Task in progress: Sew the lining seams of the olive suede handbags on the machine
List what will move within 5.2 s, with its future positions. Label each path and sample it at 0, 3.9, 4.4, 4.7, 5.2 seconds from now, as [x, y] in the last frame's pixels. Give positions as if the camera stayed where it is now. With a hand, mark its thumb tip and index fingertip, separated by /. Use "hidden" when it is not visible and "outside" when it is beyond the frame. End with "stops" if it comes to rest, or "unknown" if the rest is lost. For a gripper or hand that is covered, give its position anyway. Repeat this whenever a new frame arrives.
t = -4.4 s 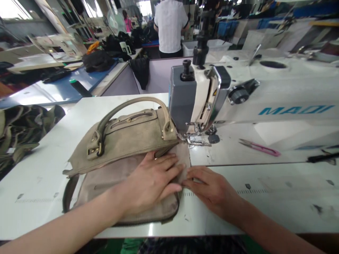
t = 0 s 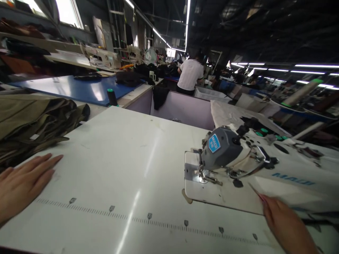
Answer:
olive suede handbag: hidden [38, 246] outside hidden [103, 253]
pink thread snips: [263, 198] hidden hidden hidden [255, 188]
right hand: [266, 207]/[260, 200] [108, 201]/[78, 215] outside unknown

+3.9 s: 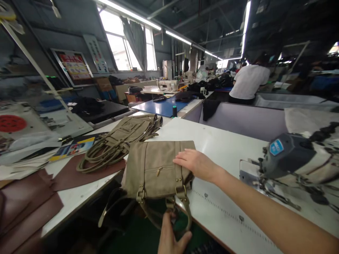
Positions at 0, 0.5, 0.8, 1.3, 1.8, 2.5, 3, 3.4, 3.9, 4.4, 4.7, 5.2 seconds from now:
olive suede handbag: [158, 171] [153, 180] [133, 174] [181, 188] [179, 184] [176, 175] [187, 180] [184, 181] [180, 182] [192, 174] [207, 168] [212, 182]
right hand: [186, 161]/[174, 162] [176, 192]/[167, 191] [156, 133]/[150, 135] [218, 170]/[216, 171] [222, 166]/[214, 163] [212, 201]/[202, 192] [231, 242]/[212, 230] [229, 242]/[211, 227] [226, 236]/[214, 227] [244, 208]/[230, 206] [264, 215]/[248, 213] [282, 238]/[258, 227]

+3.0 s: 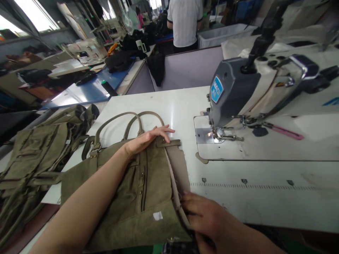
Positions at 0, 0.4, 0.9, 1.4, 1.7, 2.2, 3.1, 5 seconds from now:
olive suede handbag: [126, 198] [127, 196] [127, 197] [142, 173] [159, 152] [168, 167] [169, 164] [149, 177]
left hand: [159, 136]/[167, 144] [174, 149]/[176, 140] [176, 149]/[170, 148] [182, 130]/[177, 131] [201, 125]/[198, 122] [206, 130]/[204, 129] [209, 129]/[206, 129] unknown
right hand: [196, 233]/[174, 238] [194, 236]/[173, 234] [192, 223]/[181, 218] [202, 181]/[191, 183] [220, 176]/[208, 178] [237, 190]/[218, 187] [239, 191]/[217, 181] [240, 216]/[210, 199]

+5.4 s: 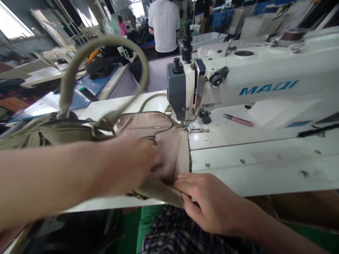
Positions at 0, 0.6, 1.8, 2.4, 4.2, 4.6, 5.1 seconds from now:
olive suede handbag: [119, 152] [127, 166] [126, 167] [132, 163] [141, 125] [150, 161] [146, 157]
right hand: [185, 197]/[180, 201] [187, 186]/[177, 182] [195, 205]/[179, 196] [195, 197]/[183, 198] [189, 138]/[182, 140] [197, 143]/[184, 141] [194, 147]/[185, 149]

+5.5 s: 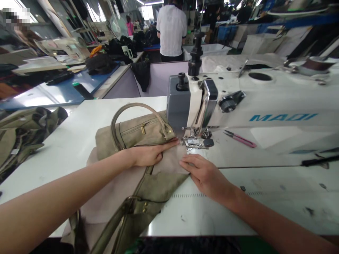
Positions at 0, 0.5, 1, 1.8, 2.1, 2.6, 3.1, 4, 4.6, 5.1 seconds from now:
olive suede handbag: [132, 173] [127, 180] [127, 174] [130, 174] [132, 168] [135, 149] [138, 135] [103, 160] [40, 222] [51, 220]
left hand: [160, 155]/[179, 142] outside/[166, 206] [117, 244]/[170, 205] [167, 225]/[181, 210] [170, 202]/[181, 192] [169, 181]/[182, 174] [172, 158]/[180, 155] [67, 218]/[73, 225] [107, 154]/[114, 150] [109, 187]/[113, 160]
right hand: [190, 169]/[177, 166] [178, 211]/[173, 214] [180, 215]/[173, 221] [191, 227]/[175, 224] [191, 205]/[179, 204] [188, 182]/[179, 177] [187, 165]/[180, 155] [151, 184]/[145, 182] [176, 199]/[162, 184] [106, 235]/[103, 209]

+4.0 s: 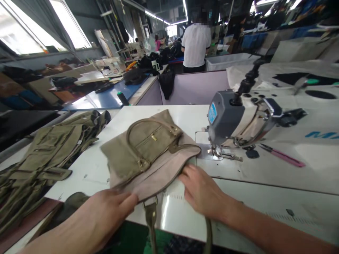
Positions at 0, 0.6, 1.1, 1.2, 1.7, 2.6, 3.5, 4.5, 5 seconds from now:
olive suede handbag: [148, 155] [114, 194] [113, 196] [112, 192] [132, 177] [146, 195] [163, 178] [161, 172] [164, 170]
left hand: [128, 196]/[130, 203] [154, 151]/[159, 148] [150, 179]/[153, 157] [156, 172]/[151, 167] [168, 133]/[164, 131] [193, 153]/[190, 153] [208, 147]/[207, 145] [206, 143]/[207, 142] [195, 163]/[211, 168]
right hand: [185, 184]/[179, 181] [214, 203]/[201, 185] [149, 220]/[146, 197] [147, 215]/[143, 196] [161, 213]/[151, 208] [204, 202]/[192, 195] [223, 193]/[207, 183] [218, 188]/[204, 176] [227, 223]/[206, 207]

